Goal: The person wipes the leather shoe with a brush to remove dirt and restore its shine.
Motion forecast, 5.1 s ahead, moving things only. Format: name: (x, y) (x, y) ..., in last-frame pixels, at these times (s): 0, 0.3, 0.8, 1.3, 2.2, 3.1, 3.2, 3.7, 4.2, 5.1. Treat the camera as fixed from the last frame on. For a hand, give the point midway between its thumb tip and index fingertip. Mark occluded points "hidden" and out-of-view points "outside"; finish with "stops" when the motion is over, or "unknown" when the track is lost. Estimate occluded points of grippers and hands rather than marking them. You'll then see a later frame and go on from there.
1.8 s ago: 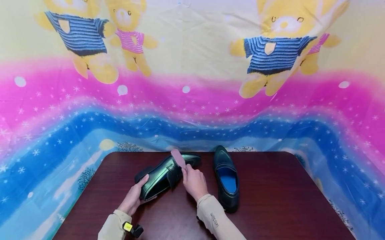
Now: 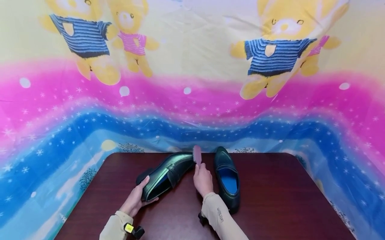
pink shoe brush: (199, 161) (186, 163) (201, 165) (187, 162) (189, 163) (201, 165) (201, 165) (198, 162) (203, 153) (269, 158)
right hand: (197, 169) (189, 171) (201, 171) (191, 171) (192, 171) (201, 172) (201, 172) (198, 169) (206, 162) (274, 162)

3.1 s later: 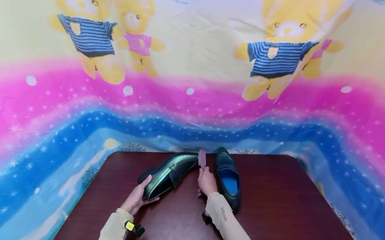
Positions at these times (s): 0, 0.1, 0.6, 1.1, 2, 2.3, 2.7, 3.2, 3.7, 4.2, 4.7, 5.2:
dark green leather loafer: (168, 175) (168, 175) (168, 176) (169, 176) (169, 176) (168, 175) (168, 176) (169, 177) (170, 177) (171, 175) (173, 174) (186, 174)
pink shoe brush: (203, 165) (203, 165) (199, 162) (205, 152) (270, 160) (279, 172) (279, 175) (279, 177) stops
left hand: (154, 179) (154, 179) (154, 179) (154, 180) (153, 180) (153, 180) (150, 182) (145, 184) (159, 183) (160, 179) (162, 176) (176, 180)
right hand: (202, 172) (202, 172) (199, 169) (208, 162) (275, 164) (284, 175) (285, 181) (267, 164) (225, 156) (178, 180) (181, 179) (192, 168)

